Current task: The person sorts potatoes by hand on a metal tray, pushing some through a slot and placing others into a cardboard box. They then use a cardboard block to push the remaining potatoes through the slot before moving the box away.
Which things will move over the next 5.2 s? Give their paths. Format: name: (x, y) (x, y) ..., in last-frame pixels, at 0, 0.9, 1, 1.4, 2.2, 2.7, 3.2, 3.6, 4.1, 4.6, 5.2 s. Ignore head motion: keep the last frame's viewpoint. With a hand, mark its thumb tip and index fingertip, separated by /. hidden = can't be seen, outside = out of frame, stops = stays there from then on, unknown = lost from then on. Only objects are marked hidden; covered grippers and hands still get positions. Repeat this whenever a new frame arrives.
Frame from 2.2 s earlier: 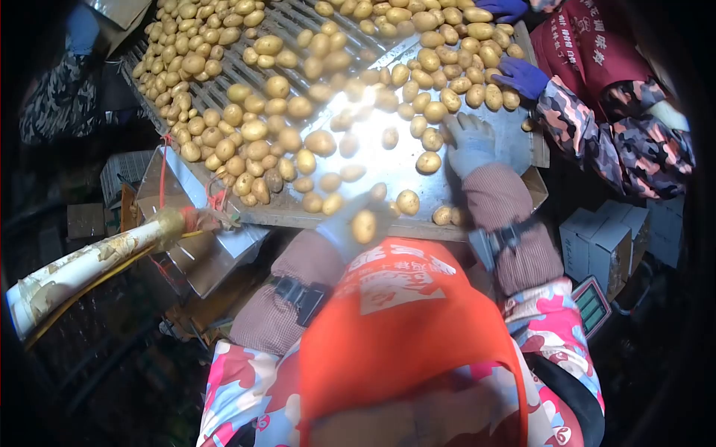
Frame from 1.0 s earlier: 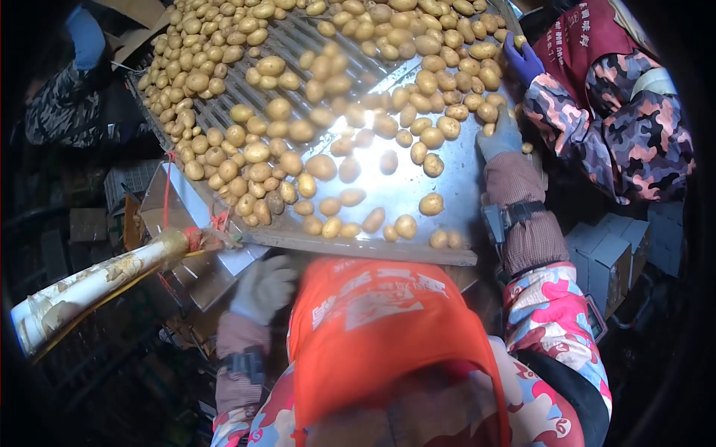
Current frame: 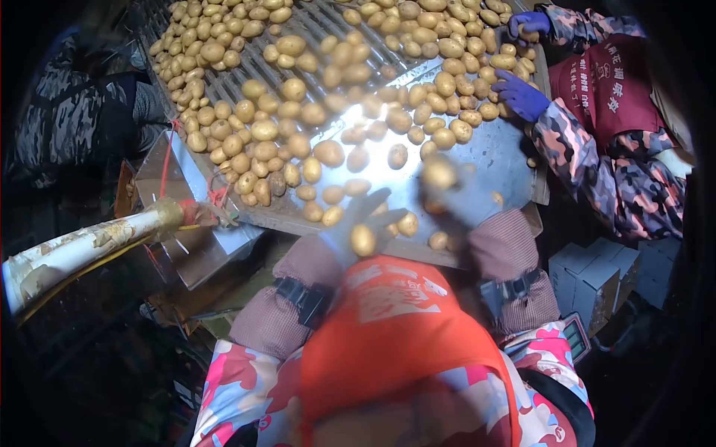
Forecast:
handful of yellow potatoes: hidden hidden hidden (432, 122) (264, 296) (250, 280) (256, 264) (201, 338) hidden hidden hidden
left hand: (378, 221)/(388, 213) (274, 207)/(289, 206) (305, 198)/(304, 187) (368, 177)/(383, 174) (260, 280)/(268, 268) (239, 254)/(253, 230) (242, 247)/(264, 243) (187, 335)/(187, 323) (182, 303)/(190, 291) (259, 140)/(230, 132) (409, 174)/(405, 159)
right hand: (437, 185)/(444, 157) (475, 78)/(481, 68) (478, 80)/(481, 71) (419, 130)/(424, 113) (254, 117)/(225, 91) (257, 130)/(234, 98) (302, 181)/(305, 164) (324, 232)/(308, 201) (318, 236)/(304, 218) (444, 226)/(461, 211) (445, 224)/(460, 207)

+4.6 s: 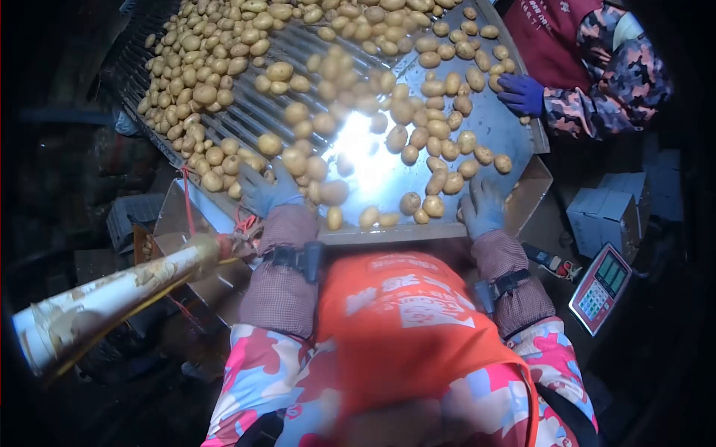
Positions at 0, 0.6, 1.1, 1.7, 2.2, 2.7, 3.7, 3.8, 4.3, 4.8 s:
handful of small potatoes: hidden hidden hidden hidden hidden hidden (349, 239) (360, 249) (382, 261) (402, 275)
left hand: (278, 162)/(247, 161) (425, 155)/(417, 144) (406, 149)/(398, 140) (370, 97)/(373, 82) (351, 107)/(339, 93) (335, 188)/(334, 179) (351, 201)/(349, 188) (362, 216)/(363, 205) (387, 231)/(388, 216) (405, 242)/(404, 234)
right hand: (468, 198)/(479, 179) (469, 195)/(477, 176) (469, 195)/(477, 177) (472, 193)/(476, 175) (434, 81)/(423, 75) (408, 100)/(408, 90) (404, 191)/(403, 178) (408, 193)/(407, 182) (427, 182)/(418, 170) (520, 120)/(514, 110)

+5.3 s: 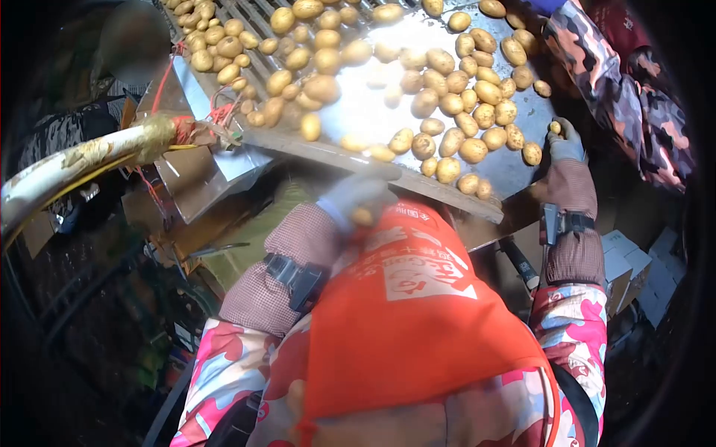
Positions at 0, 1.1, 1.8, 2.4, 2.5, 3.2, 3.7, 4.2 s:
handful of small potatoes: (362, 217) (266, 267) (275, 263) (262, 283) (259, 263) (317, 219) hidden hidden
small yellow potato: (555, 127) (402, 175) (242, 250) hidden hidden hidden hidden hidden
left hand: (382, 186)/(392, 175) (256, 254)/(256, 235) (258, 249)/(266, 248) (247, 259)/(255, 269) (251, 243)/(261, 244) (304, 188)/(328, 184) (121, 210)/(128, 199) (291, 133)/(317, 145)
right hand: (548, 131)/(554, 119) (386, 189)/(397, 169) (239, 265)/(244, 242) (284, 247)/(271, 234) (334, 214)/(319, 201) (318, 207)/(307, 184) (351, 175)/(340, 147) (418, 176)/(428, 153)

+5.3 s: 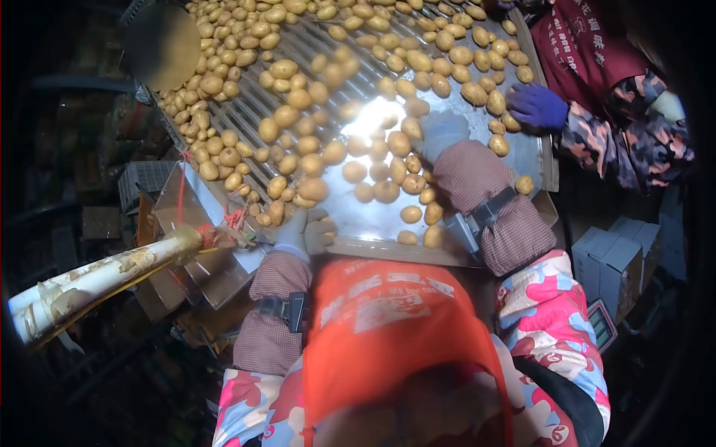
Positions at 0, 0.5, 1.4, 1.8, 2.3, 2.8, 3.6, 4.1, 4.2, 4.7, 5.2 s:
oval yellow potato: hidden (380, 220) (222, 274) hidden hidden hidden hidden hidden hidden hidden hidden
round brownish potato: hidden hidden hidden (288, 223) (289, 272) (272, 301) hidden hidden hidden hidden hidden
oval yellow potato: hidden hidden (322, 220) (309, 215) (291, 209) (283, 271) (168, 296) hidden hidden hidden hidden
left hand: (303, 204)/(323, 210) (356, 210)/(369, 192) (206, 270)/(220, 260) (270, 241)/(290, 237) (293, 251)/(297, 236) (262, 274)/(275, 259) (184, 301)/(190, 294) (350, 210)/(347, 189) (372, 198)/(369, 176) (361, 226)/(368, 219) (377, 218)/(390, 215)
right hand: (414, 135)/(425, 125) (417, 164)/(415, 152) (388, 160)/(389, 148) (287, 229)/(279, 206) (278, 223)/(268, 199) (304, 190)/(298, 161) (298, 284)/(279, 272) (393, 272)/(378, 256) (446, 247)/(447, 227) (449, 176)/(444, 158) (463, 141)/(466, 127)

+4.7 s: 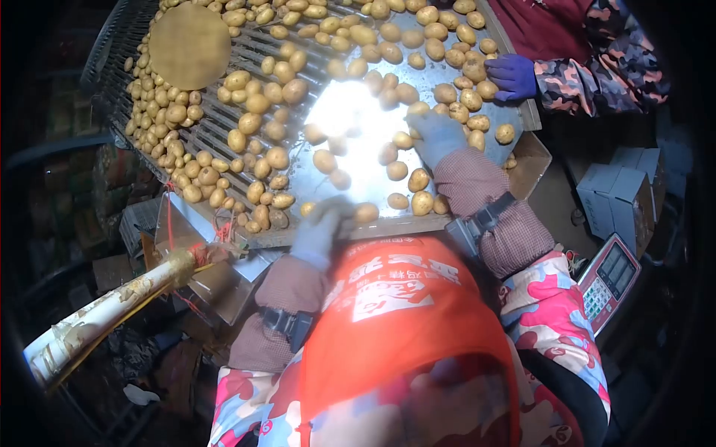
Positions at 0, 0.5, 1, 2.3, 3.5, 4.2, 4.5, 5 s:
pair of yellow potatoes: hidden (349, 219) (351, 220) (231, 304) hidden hidden hidden hidden
small oblong potato: hidden hidden hidden hidden hidden (300, 240) (312, 229) (308, 228)
left hand: (337, 207)/(345, 199) (351, 195)/(366, 190) (352, 200)/(372, 191) (221, 304)/(219, 296) (198, 295)/(206, 288) (296, 211)/(310, 211) (306, 201)/(317, 194) (309, 217)/(314, 202)
right hand: (420, 137)/(410, 122) (423, 99)/(422, 84) (473, 102)/(490, 99) (212, 313)/(221, 312) (445, 200)/(449, 177) (448, 190)/(459, 166) (363, 102)/(359, 83) (357, 81)/(347, 60)

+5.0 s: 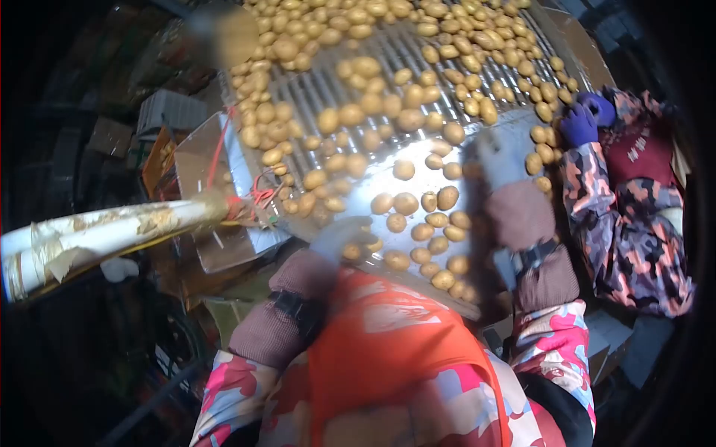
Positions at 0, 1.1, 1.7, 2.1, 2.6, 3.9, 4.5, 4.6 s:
small oblong potato: (351, 251) (258, 285) (289, 268) (314, 255) hidden hidden hidden hidden
round yellow potato: hidden hidden hidden hidden hidden (322, 122) (366, 124) (362, 128)
left hand: (358, 244)/(369, 233) (266, 252)/(273, 244) (254, 268)/(258, 254) (312, 241)/(320, 219) (276, 246)/(280, 228) (266, 244)/(267, 236) (272, 244)/(272, 233) (265, 245)/(265, 235)
right hand: (470, 160)/(475, 135) (323, 137)/(307, 122) (361, 134)/(357, 115) (351, 159)/(355, 141) (398, 132)/(404, 108) (253, 147)/(264, 127) (362, 114)/(366, 94) (356, 130)/(363, 110)

